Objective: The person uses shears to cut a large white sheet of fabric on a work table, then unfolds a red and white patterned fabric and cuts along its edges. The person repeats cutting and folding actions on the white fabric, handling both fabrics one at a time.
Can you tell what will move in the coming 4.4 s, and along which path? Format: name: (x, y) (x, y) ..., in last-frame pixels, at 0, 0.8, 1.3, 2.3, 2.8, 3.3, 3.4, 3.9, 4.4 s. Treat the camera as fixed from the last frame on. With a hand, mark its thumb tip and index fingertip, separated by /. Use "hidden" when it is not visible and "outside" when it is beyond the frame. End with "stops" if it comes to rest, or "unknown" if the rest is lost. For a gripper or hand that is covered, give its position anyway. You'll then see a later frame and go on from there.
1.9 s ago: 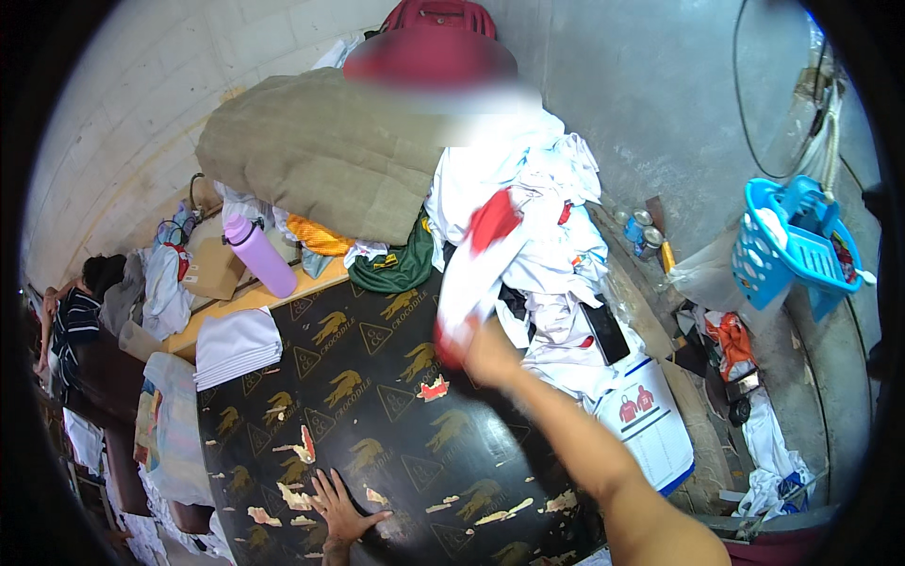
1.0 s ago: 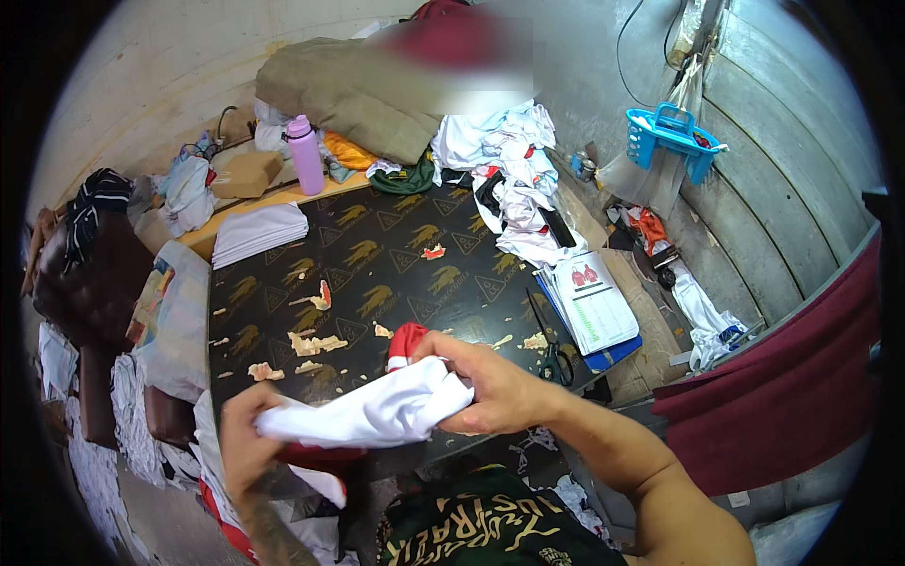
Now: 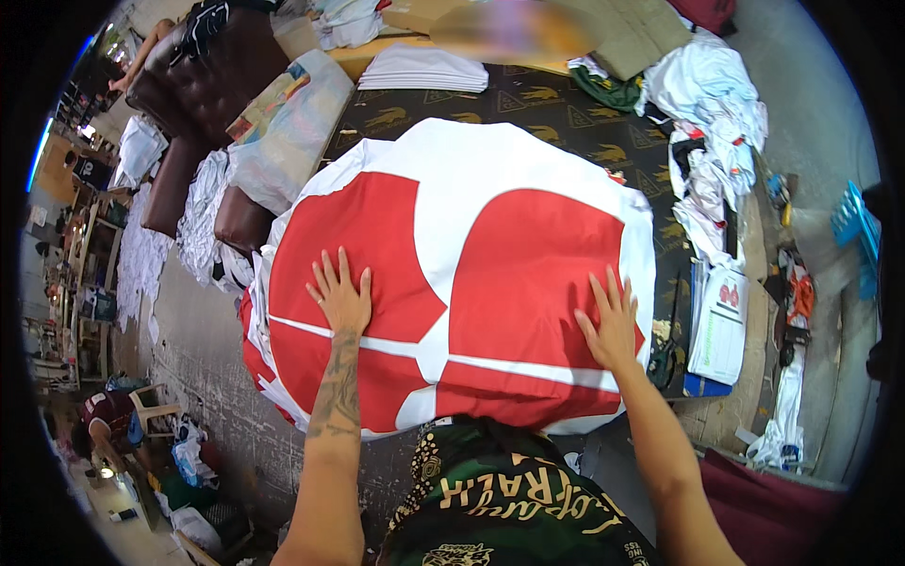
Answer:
red and white printed fabric sheet: (450, 283) (456, 277) (420, 272) (452, 274) (470, 256) (469, 270) (470, 270) (462, 274) (481, 249)
left hand: (363, 272)/(335, 250) (351, 254)/(315, 238) (509, 231)/(495, 188) (366, 184)/(350, 162) (369, 140)/(357, 120) (319, 260)/(296, 242) (333, 260)/(314, 236) (382, 185)/(368, 157) (369, 121)/(352, 100)
right hand: (580, 314)/(594, 276) (590, 339)/(604, 307) (503, 277)/(506, 239) (599, 338)/(622, 312) (638, 222)/(654, 196) (593, 364)/(613, 333) (589, 352)/(611, 323) (593, 282)/(611, 256) (625, 154)/(638, 130)

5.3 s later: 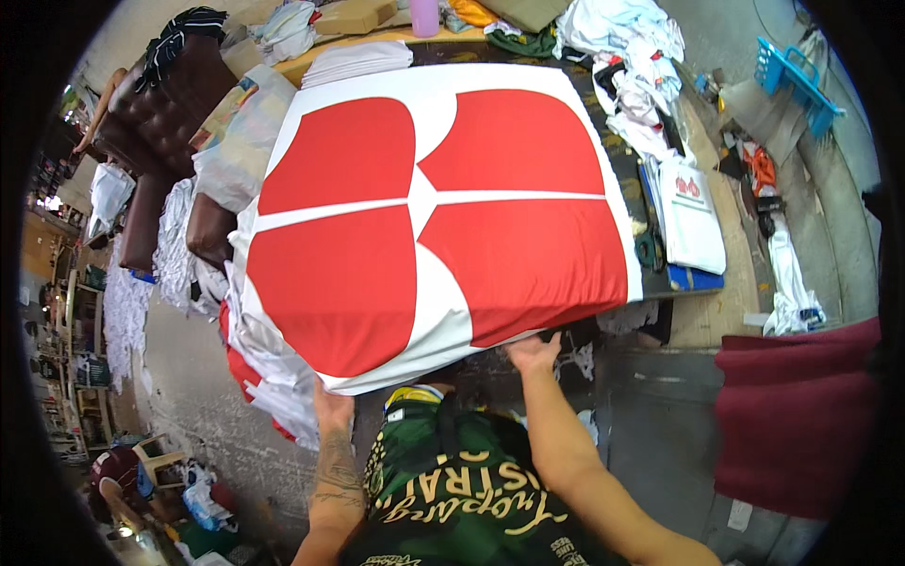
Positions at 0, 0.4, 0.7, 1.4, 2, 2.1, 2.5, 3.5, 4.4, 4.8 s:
red and white printed fabric sheet: (424, 219) (428, 246) (436, 217) (441, 234) (441, 233) (441, 231) (440, 215) stops
large green-handled shears: (646, 238) (646, 238) (646, 238) (646, 238) (646, 238) (646, 238) (646, 238) (646, 238) (654, 221) (650, 257)
left hand: (311, 371)/(325, 359) (223, 387)/(207, 380) (230, 198)/(235, 196) (292, 144)/(288, 146) (288, 143)/(283, 145) (288, 138)/(282, 139) (325, 151)/(316, 138) (294, 246)/(267, 230) (541, 137)/(544, 123) (573, 215)/(571, 209)
right hand: (567, 328)/(532, 323) (648, 378)/(676, 359) (694, 216)/(695, 198) (601, 140)/(611, 152) (592, 125)/(611, 132) (591, 124)/(611, 130) (608, 164)/(616, 158) (640, 277)/(653, 261) (647, 270)/(657, 253) (635, 290)/(644, 296)

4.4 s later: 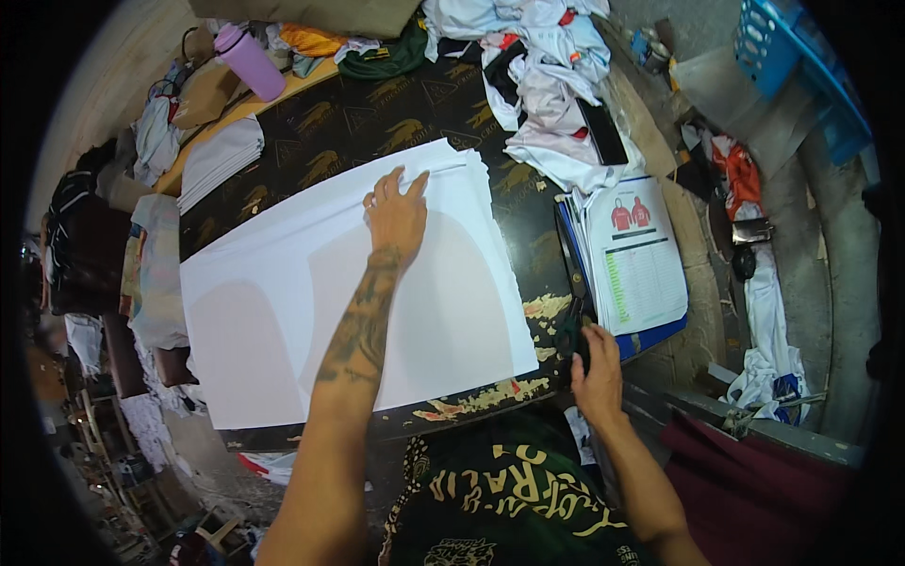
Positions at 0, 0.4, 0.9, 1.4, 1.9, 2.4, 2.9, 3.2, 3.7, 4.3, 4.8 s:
red and white printed fabric sheet: (361, 290) (361, 290) (365, 291) (367, 289) (373, 295) (358, 296) (365, 310) (372, 314) (369, 318) (356, 316) (348, 304)
large green-handled shears: (577, 304) (581, 333) (512, 405) (513, 405) (521, 373) (518, 312) (518, 258) (506, 219) (440, 196) (372, 215) (511, 212)
left hand: (423, 207)/(424, 184) (475, 311)/(472, 302) (486, 378)/(485, 371) (481, 381)/(482, 371) (481, 383)/(483, 376) (488, 386)/(486, 379) (463, 275)/(449, 249) (469, 281)/(453, 253) (474, 278)/(457, 251) (481, 274)/(464, 251) (495, 335)/(489, 306)
right hand: (576, 354)/(587, 332) (567, 368)/(582, 366) (502, 462)/(506, 445) (492, 452)/(504, 452) (502, 418)/(530, 435) (511, 367)/(544, 384) (543, 310)/(573, 310) (548, 254)/(579, 235) (493, 208)/(509, 178) (418, 223)/(434, 185) (557, 238)/(599, 242)

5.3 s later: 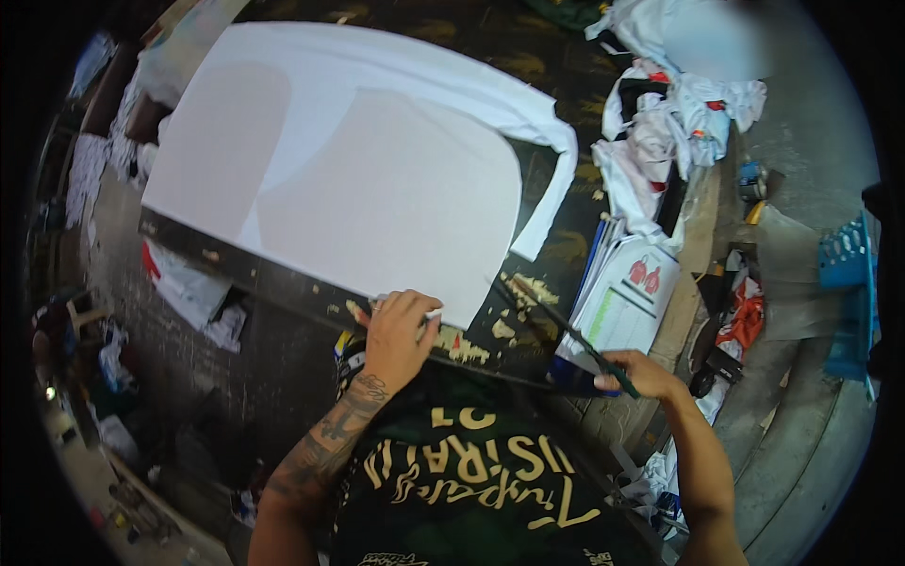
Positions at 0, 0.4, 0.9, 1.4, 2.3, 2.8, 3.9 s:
red and white printed fabric sheet: (339, 170) (347, 190) (359, 208) (364, 220) (360, 211) (342, 198) (283, 155)
large green-handled shears: (568, 331) (526, 356) (527, 347) (517, 342) (461, 322) (403, 304) (370, 339)
left hand: (432, 325)/(436, 311) (458, 333)/(463, 335) (460, 329)/(462, 331) (462, 330)/(464, 334) (471, 335)/(476, 338) (479, 342)/(480, 342) (197, 233)/(194, 229)
right hand: (594, 384)/(608, 384) (560, 400)/(572, 390) (554, 384)/(564, 373) (547, 383)/(564, 369) (485, 365)/(515, 348) (425, 345)/(461, 331) (360, 385)/(403, 393)

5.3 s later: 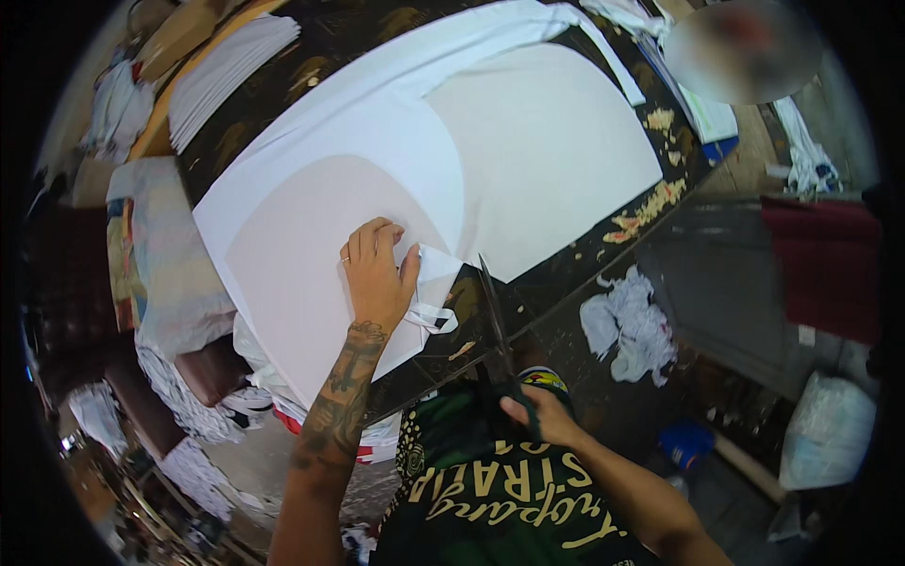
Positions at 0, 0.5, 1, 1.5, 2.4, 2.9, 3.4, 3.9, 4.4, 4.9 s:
red and white printed fabric sheet: (417, 191) (428, 198) (429, 192) (427, 177) (322, 203) (530, 51) (664, 79) (667, 39) stops
large green-handled shears: (502, 342) (463, 322) (482, 299) (491, 237) (525, 142) (695, 102) (710, 125) stops
rounded white fabric panel: hidden hidden hidden hidden (545, 150) (545, 150) (526, 147) (426, 172) (420, 168) (407, 169)
left hand: (414, 253)/(398, 232) (419, 264)/(398, 234) (419, 270)/(397, 237) (421, 277)/(399, 245) (310, 229)/(261, 234) (551, 23)/(505, 18) (633, 129)/(597, 91) (573, 251)/(550, 229) (479, 252)/(472, 260) (412, 251)/(387, 255)
right hand: (496, 400)/(498, 403) (430, 366)/(439, 389) (459, 347)/(487, 374) (481, 293)/(509, 315) (539, 190)/(567, 213) (698, 140)/(706, 135) (685, 57)/(697, 24) (553, 101)/(558, 87) (509, 77)/(505, 78) (467, 94)/(467, 77)

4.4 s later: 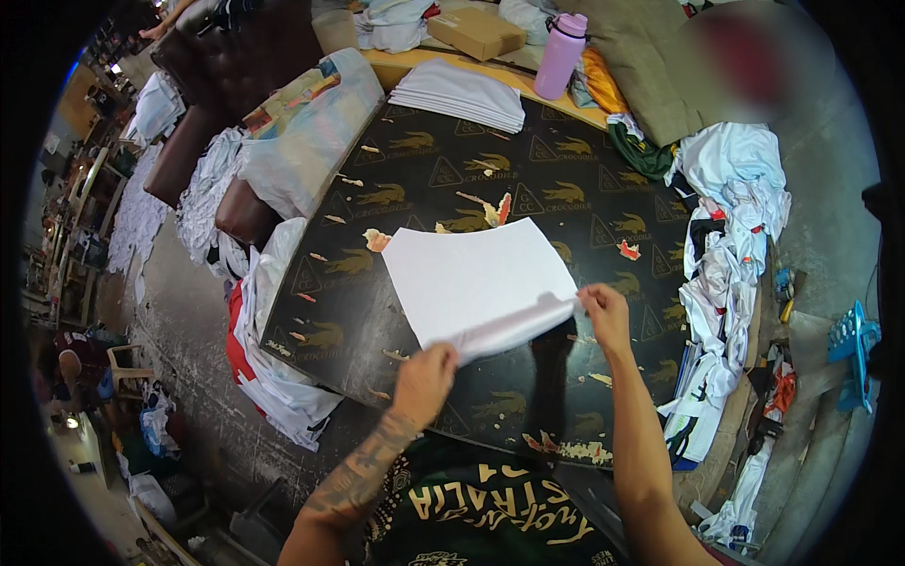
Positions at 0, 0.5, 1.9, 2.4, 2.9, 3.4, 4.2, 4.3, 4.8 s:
long white fabric strip with red print: hidden hidden (679, 301) (636, 323) (637, 312) (584, 278) (527, 344) (520, 344) (577, 403)
left hand: (452, 360)/(445, 360) (423, 318)/(410, 303) (416, 351)/(383, 283) (559, 333)/(559, 290) (591, 317)/(587, 310) (524, 267)/(518, 259) (428, 345)/(426, 306) (437, 337)/(424, 299) (585, 386)/(581, 373)
right hand: (581, 293)/(580, 291) (553, 277)/(564, 268) (702, 300)/(708, 302) (587, 367)/(590, 357) (686, 353)/(696, 345) (656, 310)/(664, 301) (650, 415)/(658, 403) (636, 419)/(642, 411) (578, 410)/(618, 378)

